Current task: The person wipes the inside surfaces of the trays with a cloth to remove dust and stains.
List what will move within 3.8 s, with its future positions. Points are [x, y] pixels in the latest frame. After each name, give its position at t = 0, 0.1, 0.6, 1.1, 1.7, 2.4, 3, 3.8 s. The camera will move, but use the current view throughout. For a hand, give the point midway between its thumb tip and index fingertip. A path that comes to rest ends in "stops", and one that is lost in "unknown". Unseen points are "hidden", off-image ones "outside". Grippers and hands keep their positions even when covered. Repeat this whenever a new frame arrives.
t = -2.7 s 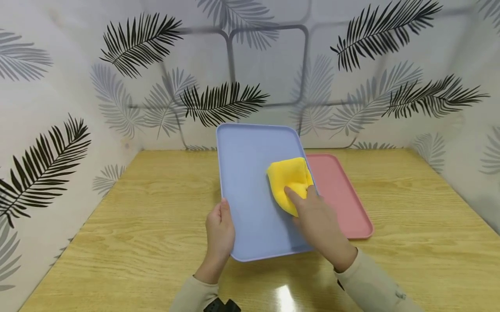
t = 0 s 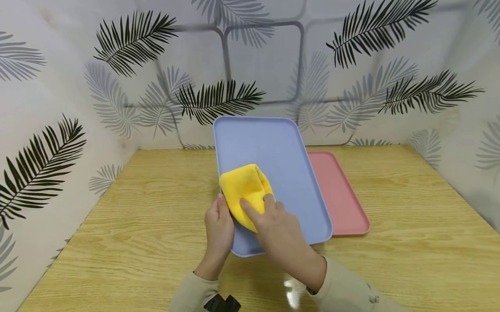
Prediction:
blue plastic tray: [269, 180] [269, 180] [262, 179] [256, 178] [257, 178] [261, 181] [262, 182] [255, 180]
yellow cloth: [245, 195] [246, 195] [266, 188] [296, 184] [298, 187] [263, 202] [247, 211] [275, 200]
right hand: [250, 212] [252, 211] [270, 206] [294, 201] [293, 203] [264, 219] [252, 225] [277, 217]

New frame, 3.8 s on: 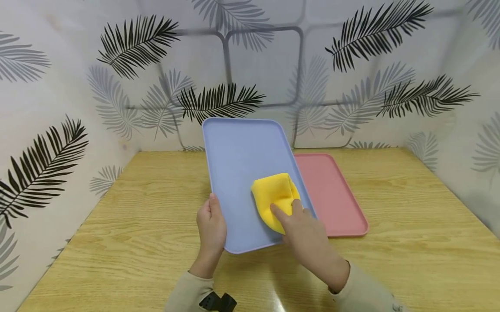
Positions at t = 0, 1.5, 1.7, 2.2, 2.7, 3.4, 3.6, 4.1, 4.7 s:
blue plastic tray: [255, 180] [255, 180] [256, 179] [254, 178] [253, 178] [248, 177] [246, 177] [245, 177] [231, 179]
yellow cloth: [275, 200] [248, 215] [245, 217] [244, 222] [245, 222] [273, 213] [283, 211] [296, 208] [318, 191]
left hand: [224, 197] [223, 197] [223, 196] [220, 197] [219, 197] [217, 195] [215, 196] [215, 195] [198, 187]
right hand: [277, 217] [252, 233] [248, 233] [251, 229] [255, 231] [277, 227] [285, 224] [293, 222] [319, 202]

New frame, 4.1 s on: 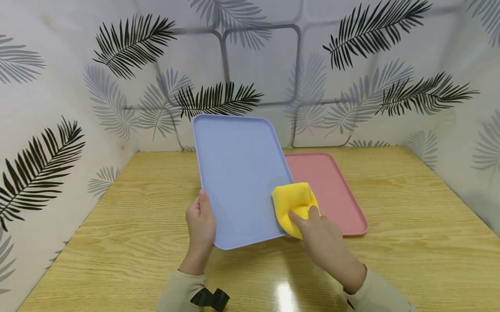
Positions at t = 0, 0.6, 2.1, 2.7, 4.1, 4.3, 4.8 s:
blue plastic tray: [243, 177] [229, 179] [225, 187] [226, 191] stops
yellow cloth: [295, 207] [317, 190] [323, 203] [323, 205] [324, 208] stops
left hand: [213, 195] [197, 187] [193, 189] [193, 193] [237, 180] [251, 183] [271, 192]
right hand: [293, 222] [318, 201] [324, 211] [324, 212] [324, 215] stops

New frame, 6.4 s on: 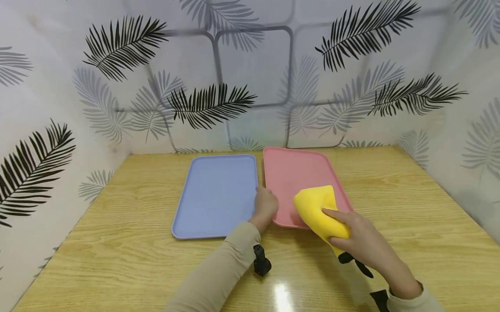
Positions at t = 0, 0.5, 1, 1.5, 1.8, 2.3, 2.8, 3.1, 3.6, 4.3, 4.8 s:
pink plastic tray: [305, 186] [305, 186] [291, 181] [282, 187] [275, 192] [278, 195] [288, 200] [289, 201] [285, 200] [282, 198] [280, 197]
yellow cloth: [320, 212] [319, 208] [314, 200] [290, 176] [277, 166] [259, 148] [261, 146] [262, 146] [274, 145] [307, 147] [309, 148]
left hand: [269, 188] [270, 190] [259, 191] [248, 199] [242, 205] [242, 210] [251, 212] [252, 212] [249, 214] [245, 212] [243, 211]
right hand: [321, 219] [320, 215] [316, 207] [293, 186] [280, 176] [262, 163] [261, 162] [262, 163] [274, 162] [301, 161] [302, 162]

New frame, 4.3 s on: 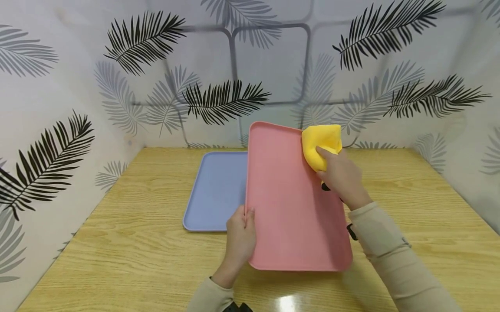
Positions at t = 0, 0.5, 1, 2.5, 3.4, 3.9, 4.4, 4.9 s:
yellow cloth: [321, 146] [323, 147] [316, 147] [276, 150] [300, 147] [315, 147] [325, 149] [326, 148]
right hand: [314, 160] [315, 161] [308, 161] [274, 166] [295, 161] [308, 161] [317, 162] [317, 161]

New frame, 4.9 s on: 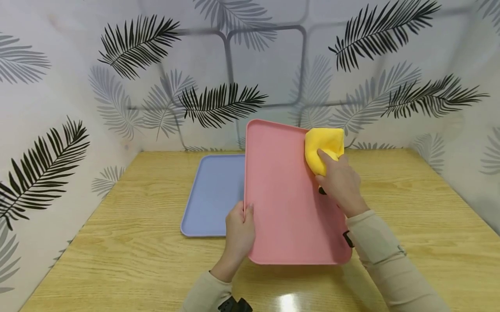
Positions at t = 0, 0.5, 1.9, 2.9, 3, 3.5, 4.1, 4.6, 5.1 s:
yellow cloth: [323, 150] [309, 151] [274, 155] [309, 154] [315, 154] [318, 156] [303, 159] [282, 159] [268, 166]
right hand: [314, 163] [300, 164] [275, 172] [305, 169] [309, 168] [310, 170] [296, 172] [277, 175] [265, 181]

